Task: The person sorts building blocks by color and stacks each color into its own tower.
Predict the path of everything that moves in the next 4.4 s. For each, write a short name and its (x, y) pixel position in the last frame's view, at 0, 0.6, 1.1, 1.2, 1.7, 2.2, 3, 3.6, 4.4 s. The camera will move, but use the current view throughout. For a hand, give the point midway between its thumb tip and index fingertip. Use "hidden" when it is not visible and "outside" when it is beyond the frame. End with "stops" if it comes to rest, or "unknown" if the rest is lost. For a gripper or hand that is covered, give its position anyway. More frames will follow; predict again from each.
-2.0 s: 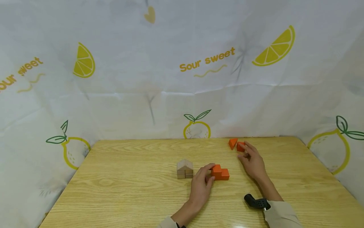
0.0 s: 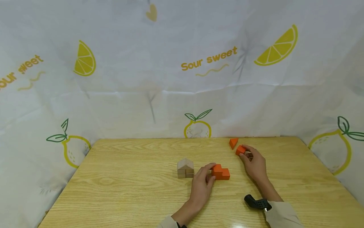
orange cube block: (241, 151) (242, 150) (236, 156) (234, 158) (229, 167) (227, 168) stops
right hand: (246, 150) (248, 149) (243, 156) (241, 158) (235, 167) (233, 169) stops

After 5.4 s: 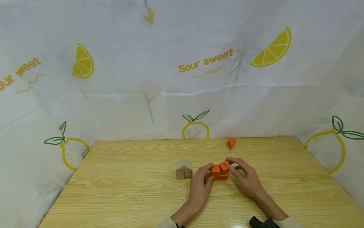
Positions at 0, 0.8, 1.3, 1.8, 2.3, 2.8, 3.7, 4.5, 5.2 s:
right hand: (234, 165) (230, 169) (230, 171) (229, 171) (229, 171) (230, 171) (231, 169) (235, 170) (242, 152)

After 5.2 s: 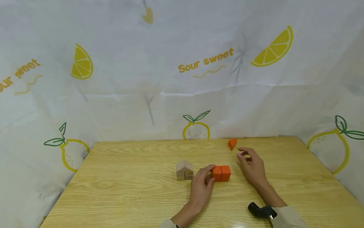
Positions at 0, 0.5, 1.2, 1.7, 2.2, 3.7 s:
orange triangular block: (232, 144) (232, 143) (231, 145) (232, 150) (231, 152) (226, 160)
right hand: (243, 153) (241, 143) (240, 143) (239, 145) (235, 151) (234, 160)

